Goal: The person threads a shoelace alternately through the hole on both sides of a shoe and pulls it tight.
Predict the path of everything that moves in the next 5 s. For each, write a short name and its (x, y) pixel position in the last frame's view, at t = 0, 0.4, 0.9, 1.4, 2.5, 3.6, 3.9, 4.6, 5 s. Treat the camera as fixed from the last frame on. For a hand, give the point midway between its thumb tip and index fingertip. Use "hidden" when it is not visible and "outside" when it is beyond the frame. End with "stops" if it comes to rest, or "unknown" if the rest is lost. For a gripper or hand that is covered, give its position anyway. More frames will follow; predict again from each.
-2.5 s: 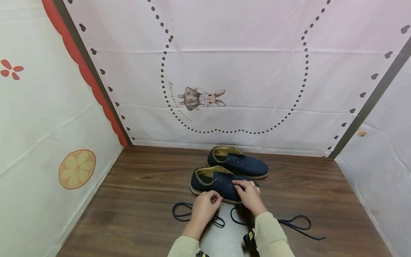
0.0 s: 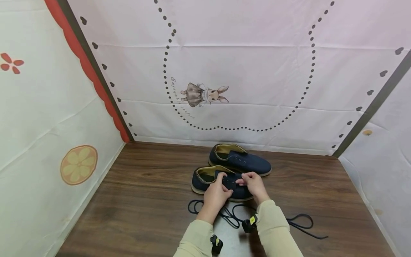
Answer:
dark navy shoelace: (227, 215) (228, 212) (228, 212) (229, 211) hidden (201, 200) (194, 197) (179, 208) (180, 207)
left hand: (221, 181) (220, 183) (220, 184) (220, 184) (220, 184) (174, 196) (165, 198) (210, 185) (215, 183)
right hand: (234, 174) (246, 167) (234, 172) (230, 175) unknown

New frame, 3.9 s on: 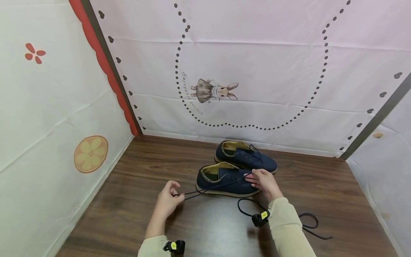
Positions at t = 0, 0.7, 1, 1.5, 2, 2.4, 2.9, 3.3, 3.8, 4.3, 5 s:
dark navy shoelace: (200, 191) (185, 201) (186, 200) (235, 195) (236, 195) (229, 190) (220, 201) (221, 200) (189, 196) (229, 199) (230, 205)
left hand: (172, 190) (217, 180) (222, 178) (222, 180) (224, 186) (188, 174) (188, 187) (226, 176) (222, 190) (217, 201) (224, 166)
right hand: (243, 170) (232, 176) (240, 168) (266, 146) (255, 155) (251, 161) (246, 160) (217, 188) (241, 156) (248, 150) (231, 173)

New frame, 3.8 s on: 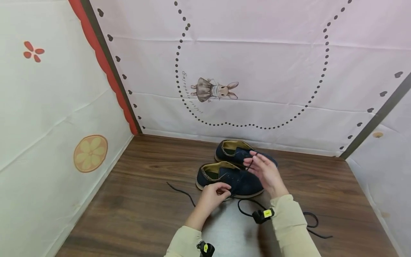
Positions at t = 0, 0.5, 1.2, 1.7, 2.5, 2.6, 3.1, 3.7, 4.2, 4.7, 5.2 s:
dark navy shoelace: (189, 196) (229, 199) (230, 204) (230, 204) (230, 204) (230, 204) (230, 204) (230, 204) (231, 202) (234, 156) (227, 168)
left hand: (222, 190) (217, 201) (224, 166) (223, 167) (223, 168) (223, 168) (221, 171) (221, 170) (221, 171) (223, 170) (220, 159)
right hand: (241, 155) (248, 149) (231, 172) (229, 171) (229, 171) (229, 170) (228, 167) (231, 165) (238, 151) (238, 135) (240, 144)

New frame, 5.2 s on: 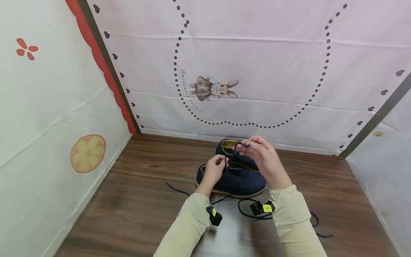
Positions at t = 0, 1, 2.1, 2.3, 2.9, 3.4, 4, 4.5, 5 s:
dark navy shoelace: (227, 168) (227, 154) (222, 199) (222, 200) (222, 200) (223, 200) (198, 164) (193, 168) (191, 169)
left hand: (220, 158) (219, 146) (218, 175) (218, 176) (219, 177) (206, 158) (154, 147) (133, 151) (124, 157)
right hand: (240, 144) (257, 148) (230, 180) (229, 180) (227, 177) (238, 179) stops

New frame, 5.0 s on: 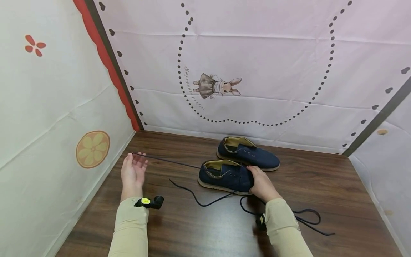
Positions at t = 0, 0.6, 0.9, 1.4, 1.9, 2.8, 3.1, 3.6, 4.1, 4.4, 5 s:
dark navy shoelace: (194, 166) (195, 198) (195, 198) (193, 190) (191, 187) (230, 199) (228, 203) (227, 204) (231, 198) (208, 151) (192, 154)
left hand: (128, 153) (158, 170) (166, 185) (149, 190) (142, 176) (226, 157) (221, 165) (225, 165) (208, 151) (170, 140) (144, 144)

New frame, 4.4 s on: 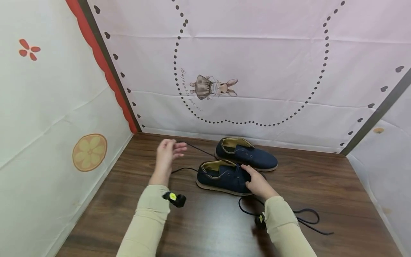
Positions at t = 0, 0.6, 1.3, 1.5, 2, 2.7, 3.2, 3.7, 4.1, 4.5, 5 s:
dark navy shoelace: (206, 152) (189, 155) (181, 169) (182, 171) (181, 171) (181, 171) (183, 170) (184, 169) (184, 168) (194, 168) (182, 169)
left hand: (168, 142) (142, 146) (213, 163) (216, 171) (217, 171) (217, 172) (217, 171) (222, 176) (221, 174) (182, 162) (148, 174)
right hand: (235, 173) (235, 173) (225, 173) (223, 174) (223, 173) (223, 174) (223, 173) (227, 173) (228, 176) unknown

